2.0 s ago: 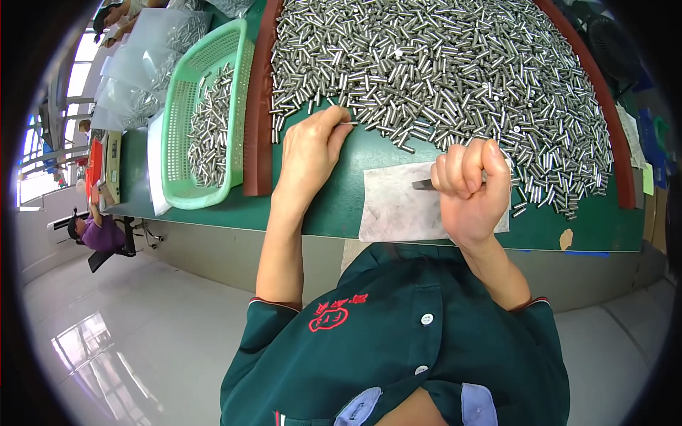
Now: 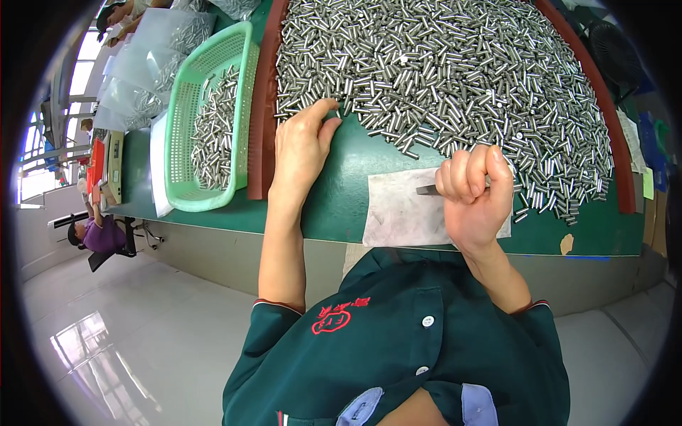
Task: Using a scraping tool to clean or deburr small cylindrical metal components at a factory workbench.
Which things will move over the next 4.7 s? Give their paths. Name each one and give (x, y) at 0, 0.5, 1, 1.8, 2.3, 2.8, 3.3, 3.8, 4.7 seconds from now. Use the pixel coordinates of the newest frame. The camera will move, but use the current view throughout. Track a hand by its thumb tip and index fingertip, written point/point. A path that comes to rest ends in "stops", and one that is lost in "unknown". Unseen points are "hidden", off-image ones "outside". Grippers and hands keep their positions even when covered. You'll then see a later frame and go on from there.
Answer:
small steel pin: hidden hidden (348, 126) (396, 195) (396, 196) (397, 195) (364, 182) (338, 171) hidden
left hand: (331, 119)/(329, 106) (338, 126)/(332, 125) (344, 128)/(341, 128) (392, 201)/(383, 199) (390, 201)/(382, 201) (392, 199)/(383, 201) (362, 177)/(368, 178) (322, 154)/(336, 153) (310, 114)/(309, 105)

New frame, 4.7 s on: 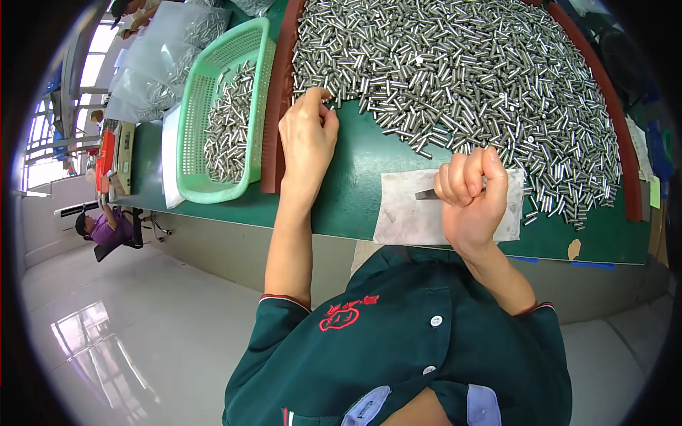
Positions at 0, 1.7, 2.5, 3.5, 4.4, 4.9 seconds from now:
left hand: (325, 111)/(324, 103) (399, 205)/(397, 200) (399, 205)/(396, 203) (399, 203)/(396, 201) (344, 107)/(333, 104) (337, 133)/(339, 122)
right hand: (487, 151)/(474, 191) (491, 148)/(478, 189) (486, 148)/(471, 189) (457, 161)/(447, 202) unknown

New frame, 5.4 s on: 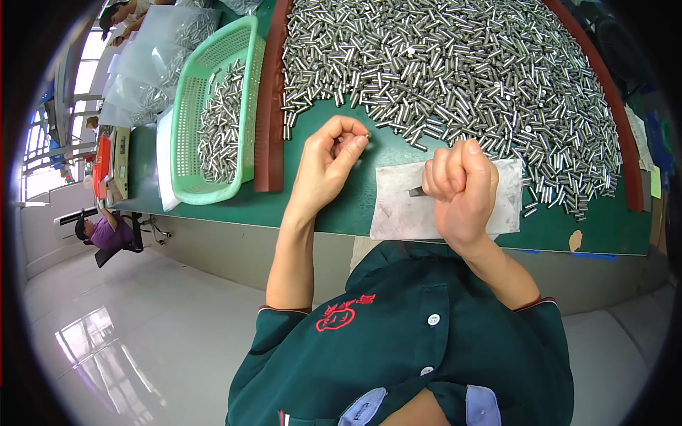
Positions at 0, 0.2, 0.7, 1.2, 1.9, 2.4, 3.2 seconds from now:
small steel pin: (365, 136) (370, 140) (400, 195) (402, 197) (402, 197) (400, 196) (362, 173)
left hand: (362, 139)/(361, 137) (365, 141)/(365, 140) (392, 202)/(386, 201) (393, 204)/(386, 203) (393, 203)/(389, 203) (390, 198)/(385, 199) (353, 168)/(368, 160)
right hand: (467, 142)/(459, 187) (465, 146)/(459, 190) (479, 140)/(466, 184) (476, 141)/(464, 185) (455, 152)/(443, 193) (481, 141)/(470, 184) unknown

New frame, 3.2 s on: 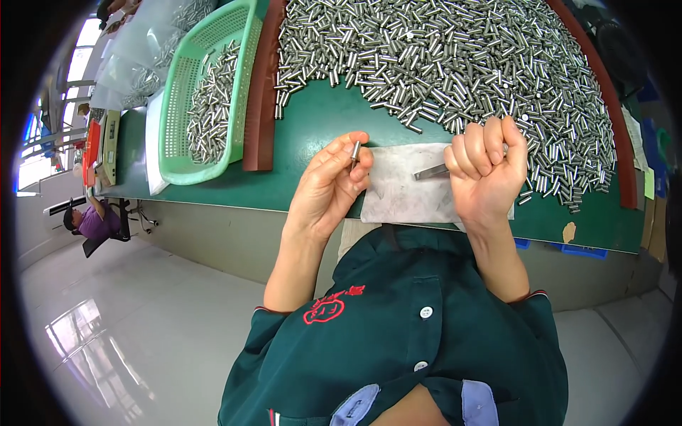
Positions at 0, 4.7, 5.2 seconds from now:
left hand: (347, 146)/(363, 138) (363, 106)/(365, 101) (357, 101)/(372, 96)

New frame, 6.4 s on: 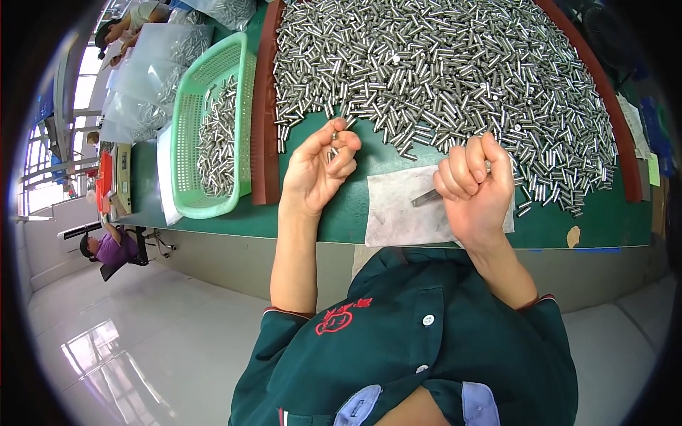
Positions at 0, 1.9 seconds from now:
left hand: (325, 129)/(336, 128) (350, 142)/(351, 133)

